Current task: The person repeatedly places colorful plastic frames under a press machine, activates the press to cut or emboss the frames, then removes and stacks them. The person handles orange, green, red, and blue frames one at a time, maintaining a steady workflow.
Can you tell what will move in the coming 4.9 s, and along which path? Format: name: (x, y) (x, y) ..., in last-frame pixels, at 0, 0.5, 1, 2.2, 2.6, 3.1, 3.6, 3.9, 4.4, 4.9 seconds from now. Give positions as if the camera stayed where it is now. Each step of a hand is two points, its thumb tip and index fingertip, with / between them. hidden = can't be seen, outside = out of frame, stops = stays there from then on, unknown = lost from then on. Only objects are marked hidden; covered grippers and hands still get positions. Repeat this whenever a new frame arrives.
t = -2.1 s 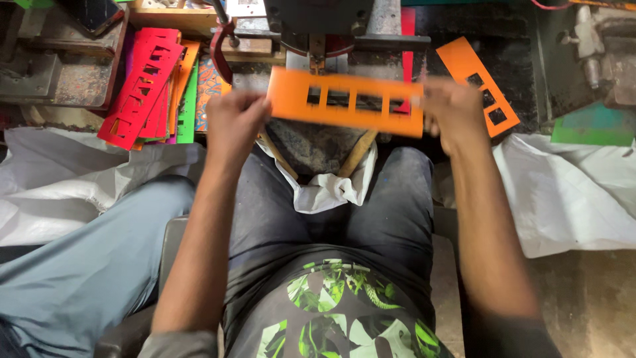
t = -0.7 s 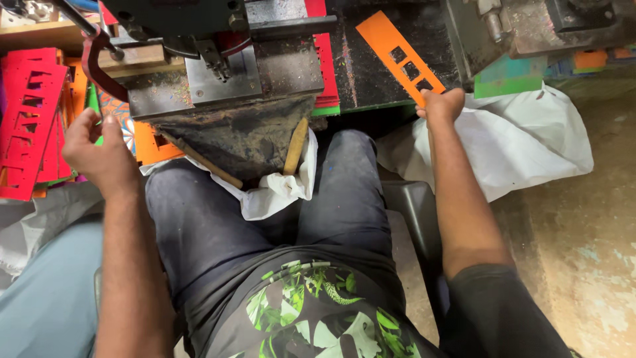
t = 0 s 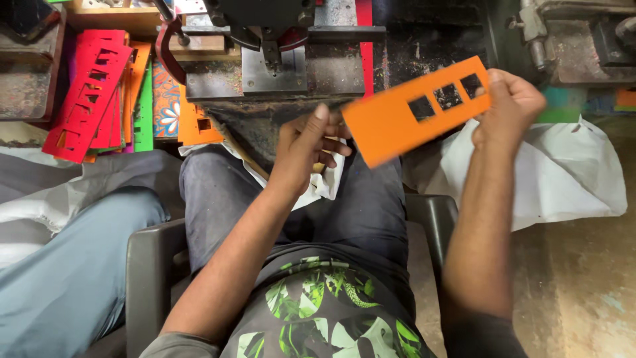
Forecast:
orange plastic frame: (419, 110) (360, 61) (357, 61) (359, 65) (360, 66) (323, 67) (307, 68) stops
left hand: (316, 109)/(339, 116) (315, 119)/(296, 89) (298, 121)/(289, 79) (298, 124)/(293, 84) (298, 125)/(294, 85) (260, 121)/(254, 86) (241, 123)/(239, 87) stops
right hand: (495, 72)/(491, 70) (421, 66)/(426, 50) (409, 82)/(422, 51) (414, 86)/(430, 58) (416, 87)/(430, 59) (379, 89)/(392, 63) (364, 90)/(378, 64) stops

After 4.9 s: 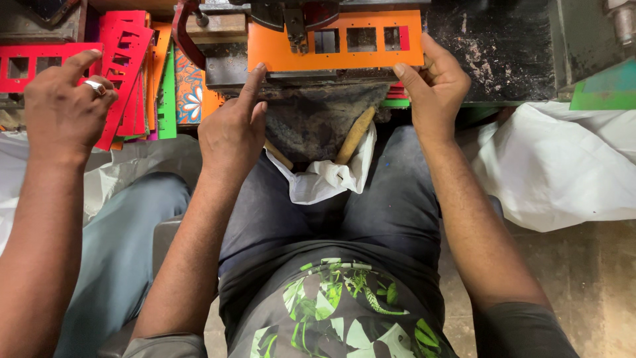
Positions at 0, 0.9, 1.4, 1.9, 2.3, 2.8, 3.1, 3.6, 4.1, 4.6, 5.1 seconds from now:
orange plastic frame: (335, 42) (336, 43) (336, 42) (333, 40) (332, 40) (331, 36) (332, 35) (332, 34) (333, 71) (201, 126) (203, 96)
left hand: (264, 108)/(258, 65) (264, 108)/(259, 64) (264, 107)/(259, 64) (266, 104)/(258, 61) (264, 103)/(257, 62) (247, 71)/(237, 52) (248, 66)/(242, 56) (249, 59)/(249, 57) (249, 87)/(248, 86) (191, 142)/(203, 139) (203, 66)/(201, 70)
right hand: (400, 66)/(419, 35) (401, 64)/(419, 35) (401, 64)/(420, 34) (407, 58)/(420, 33) (417, 48)/(419, 31) (422, 28)/(427, 19) (419, 22)/(426, 15) (417, 19)/(428, 8) (415, 67)/(421, 41) (268, 165)/(267, 166) (318, 182)/(311, 173)

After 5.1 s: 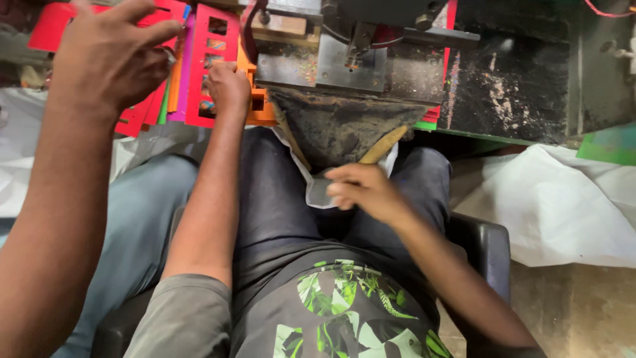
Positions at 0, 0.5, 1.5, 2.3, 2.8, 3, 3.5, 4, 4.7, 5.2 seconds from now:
orange plastic frame: (252, 92) (262, 104) stops
red plastic frame: hidden (442, 64) (512, 85) (425, 76) (426, 71) (432, 72) (431, 73) (430, 73) (378, 64) (378, 63)
left hand: (241, 59)/(238, 62) (243, 62)/(238, 67) (245, 61)/(233, 50) (391, 84)/(407, 98) (391, 97)/(392, 106) (373, 120)/(365, 86) (365, 122)/(365, 80) (356, 125)/(359, 84) (303, 109)/(309, 76) (301, 110)/(307, 75)
right hand: (335, 187)/(328, 177) (431, 84)/(438, 97) (568, 136)/(569, 124) (499, 114)/(520, 68) (488, 106)/(506, 78) (489, 106)/(511, 76) (489, 104)/(508, 77) (487, 105)/(506, 76) (436, 95)/(452, 68) (435, 93)/(452, 67)

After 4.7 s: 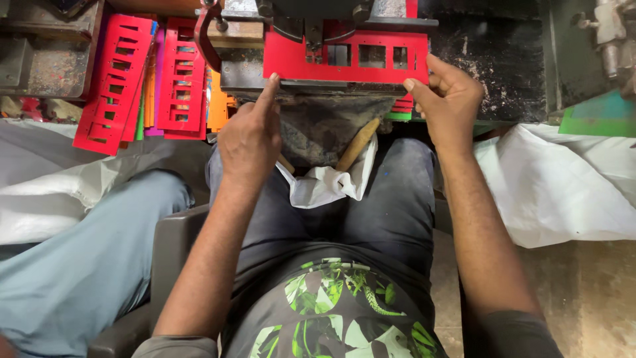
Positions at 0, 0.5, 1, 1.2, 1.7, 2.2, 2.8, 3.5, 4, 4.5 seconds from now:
right hand: (410, 83)/(424, 53) (409, 80)/(423, 52) (411, 81)/(426, 54) (411, 79)/(425, 53) (412, 80)/(426, 54) (414, 80)/(428, 54) (420, 72)/(427, 54) (427, 63)/(424, 54) (429, 54)/(426, 50) (426, 48)/(422, 52)

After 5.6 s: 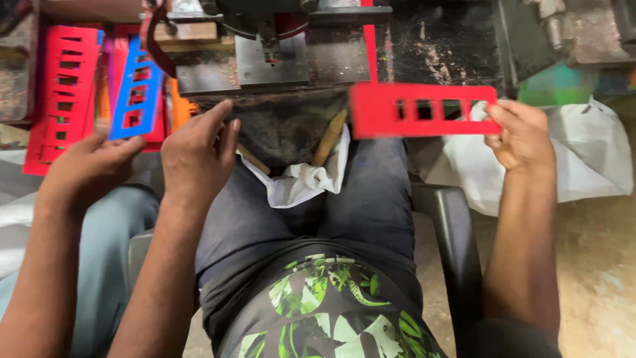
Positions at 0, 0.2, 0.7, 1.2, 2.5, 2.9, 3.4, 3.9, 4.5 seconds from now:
red plastic frame: (425, 110) (456, 67) (444, 56) (438, 52) stops
stack of orange and green plastic frames: (182, 111) (182, 111) (182, 111) (189, 109) (218, 178) (252, 180) (312, 158) (340, 148) (459, 44)
left hand: (236, 126)/(229, 108) (250, 143)/(241, 132) (199, 164)/(201, 163) (184, 108)/(191, 114) (177, 198)/(203, 194) (219, 179)/(245, 132) (297, 156)/(308, 121) (312, 137)/(341, 119) (351, 183)/(349, 168)
right hand: (495, 107)/(490, 106) (492, 110)/(487, 112) (441, 91)/(433, 98) (427, 93)/(425, 96) (249, 193)/(237, 181) (308, 205)/(282, 192) (337, 220)/(334, 138) (337, 215)/(356, 135) (430, 69)/(478, 48)

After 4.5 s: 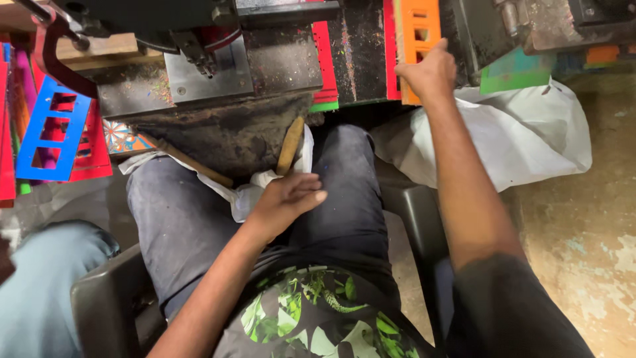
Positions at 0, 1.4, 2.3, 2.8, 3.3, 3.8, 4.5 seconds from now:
red plastic frame: (324, 55) (386, 40) (345, 78) (318, 53) stops
left hand: (320, 197)/(317, 178) (298, 181)/(295, 166) (270, 100)/(281, 102) (267, 126)/(241, 77) (265, 128)/(238, 77) stops
right hand: (393, 65)/(439, 40) (430, 52)/(429, 53) (410, 88)/(413, 68) (377, 63)/(392, 23) (379, 61)/(399, 31) stops

